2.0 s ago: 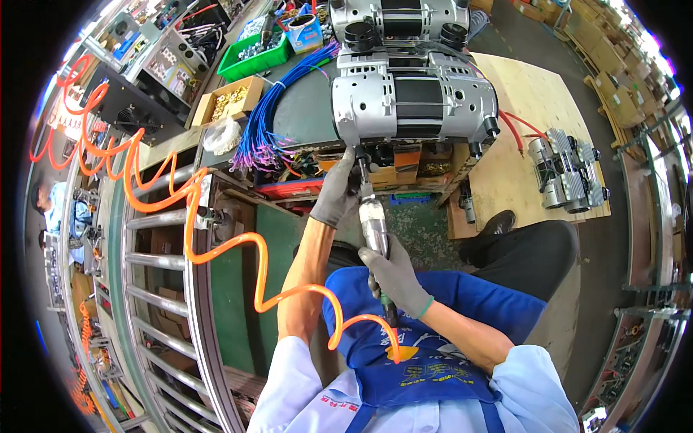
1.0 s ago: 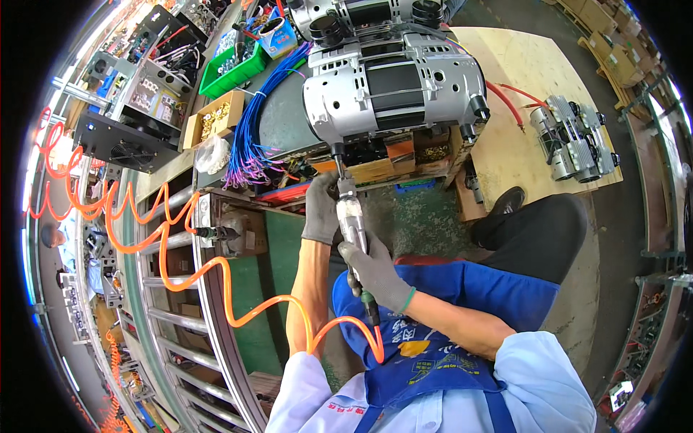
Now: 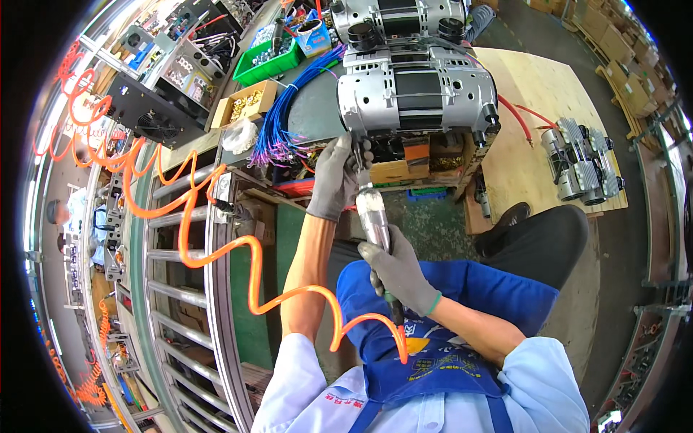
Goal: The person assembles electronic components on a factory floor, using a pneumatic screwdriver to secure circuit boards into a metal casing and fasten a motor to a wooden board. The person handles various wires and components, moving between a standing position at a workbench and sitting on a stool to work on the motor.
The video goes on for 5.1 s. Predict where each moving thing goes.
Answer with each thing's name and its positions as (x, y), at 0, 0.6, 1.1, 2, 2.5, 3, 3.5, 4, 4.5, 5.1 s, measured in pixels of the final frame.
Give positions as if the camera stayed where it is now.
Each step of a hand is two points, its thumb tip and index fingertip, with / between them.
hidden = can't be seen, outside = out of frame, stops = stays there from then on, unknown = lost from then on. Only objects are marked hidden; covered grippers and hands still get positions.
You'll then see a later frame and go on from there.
silver pneumatic screwdriver: (374, 222) (358, 197) (357, 187) (338, 239) (304, 232) (228, 213) (230, 204) stops
left hand: (344, 136)/(357, 138) (338, 119)/(356, 124) (330, 117)/(355, 121) (348, 192)/(326, 170) (335, 214)/(326, 206) (246, 172)/(243, 176) (280, 193)/(278, 192) (344, 113)/(367, 131) (356, 115)/(347, 138) (365, 137)/(382, 148)
right hand: (364, 247)/(371, 241) (345, 227)/(347, 231) (338, 218)/(335, 228) (343, 215)/(339, 227) (402, 248)/(388, 252) (428, 247)/(419, 248) (462, 168)/(473, 158) (479, 110)/(500, 118) (489, 100)/(480, 127) (465, 139)/(483, 141)

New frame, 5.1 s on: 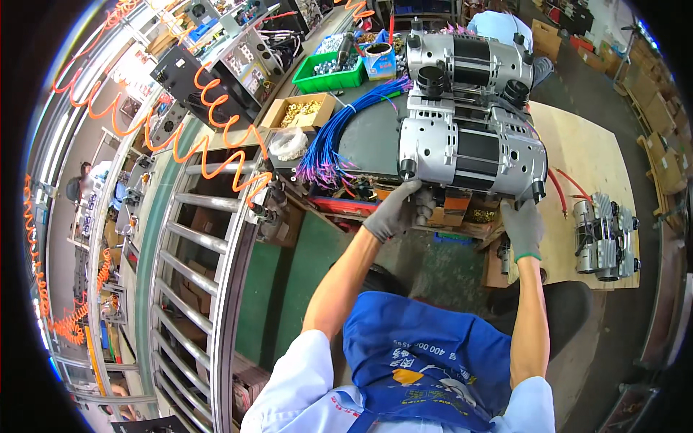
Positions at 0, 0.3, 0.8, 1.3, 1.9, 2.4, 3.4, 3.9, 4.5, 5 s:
silver and black compressor motor: (474, 154) (471, 150) (476, 151) (477, 148) (471, 148) (454, 96) outside stops
left hand: (413, 180)/(427, 194) (419, 186)/(418, 200) (417, 180)/(419, 194) (423, 186)/(413, 190) (402, 181)/(413, 195) (424, 225)/(419, 231) (302, 349)/(307, 354) (291, 354)/(297, 357) (305, 375)/(311, 374) (298, 395)/(305, 397)
right hand: (506, 202)/(520, 207) (504, 200)/(505, 208) (504, 201)/(505, 207) (509, 197)/(510, 206) (506, 199)/(513, 207) (510, 231)/(510, 242) (351, 165)/(365, 169) (224, 69)/(225, 73) (202, 76)/(203, 81) (124, 133)/(122, 133)

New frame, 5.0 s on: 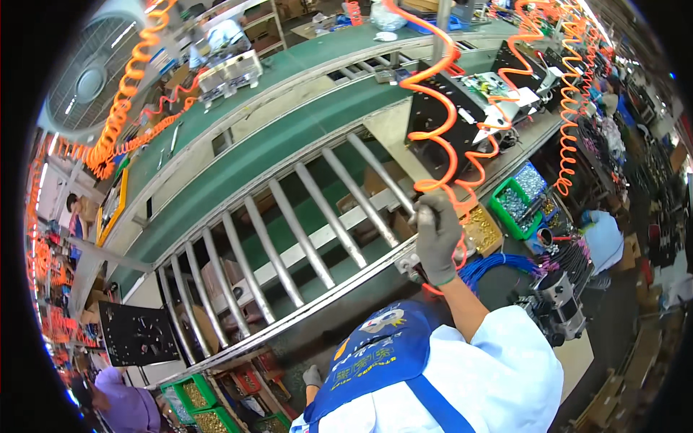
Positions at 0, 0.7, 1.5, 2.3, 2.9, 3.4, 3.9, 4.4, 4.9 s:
metal casing with black fan panel: (139, 338) (139, 338) (139, 338) (190, 300) (224, 281) (262, 257) (311, 236) (309, 232) (266, 271)
gray pallet board: hidden (127, 311) (127, 311) (156, 307) (183, 285) (223, 260) (266, 242) (254, 244) (254, 244)
left hand: (316, 367)/(318, 369) (305, 381)/(310, 383) (332, 388)/(341, 388) (216, 368)/(219, 369) (198, 335)/(188, 334) (230, 310)/(217, 306) (256, 296)/(251, 289) (256, 289)/(253, 283) (189, 299)/(197, 307)
right hand: (423, 210)/(419, 201) (266, 279)/(263, 276) (219, 331)/(217, 326) (232, 317)/(238, 310) (280, 288)/(285, 286) (365, 248)/(367, 247) (369, 251)/(380, 246) (375, 248)/(378, 242) (309, 236)/(331, 244)

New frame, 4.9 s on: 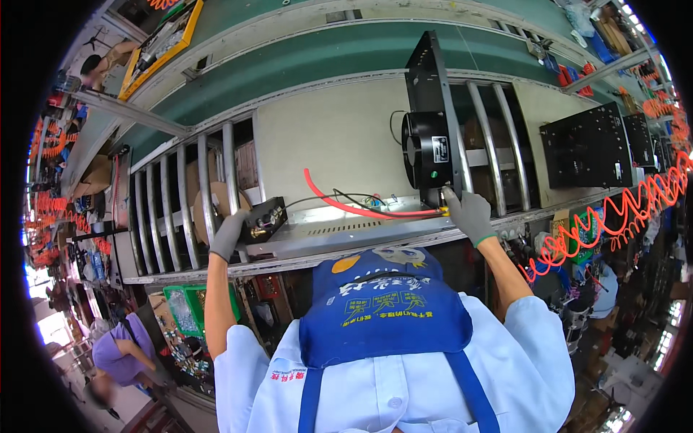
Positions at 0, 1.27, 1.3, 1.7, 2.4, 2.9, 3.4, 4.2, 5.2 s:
metal casing with black fan panel: (379, 211) (385, 214) (385, 215) (387, 222) (385, 233) (382, 235) (376, 241) (386, 227) (400, 227)
left hand: (248, 212)/(256, 221) (309, 183)/(303, 184) (329, 192)/(323, 196) (295, 191)/(284, 188) (299, 221)/(293, 222) (278, 214)/(278, 212) (227, 234)/(224, 225) (249, 175)/(249, 159) (405, 219)/(396, 223)
right hand: (447, 192)/(458, 207) (440, 181)/(450, 176) (433, 185)/(445, 179) (421, 205)/(428, 195) (485, 196)/(489, 187) (472, 209)/(466, 208) (466, 213)/(462, 209) (481, 168)/(483, 158) (459, 190)/(465, 175)

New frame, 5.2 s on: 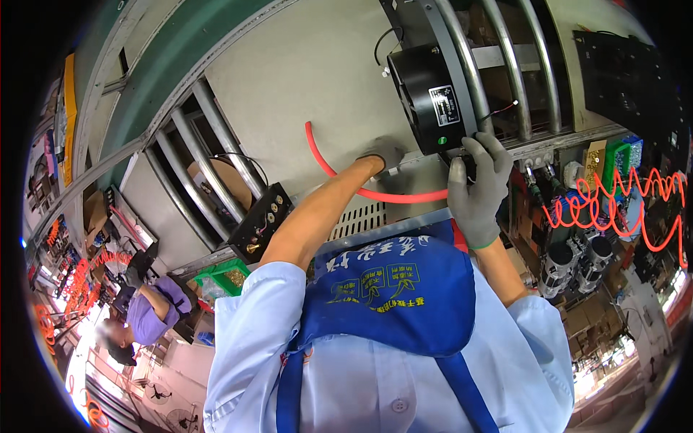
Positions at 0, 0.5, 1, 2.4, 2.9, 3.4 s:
metal casing with black fan panel: (384, 206) (377, 200) (369, 195) stops
left hand: (402, 156)/(392, 159) (381, 148)/(366, 144) (294, 224)/(289, 215) (234, 144)/(234, 144) (254, 136)/(255, 140) (226, 85)/(229, 73)
right hand: (460, 162)/(468, 141) (464, 159)/(471, 139) (461, 155)/(468, 135) (490, 205)/(501, 194) (438, 261)/(446, 254) (415, 276)/(425, 271)

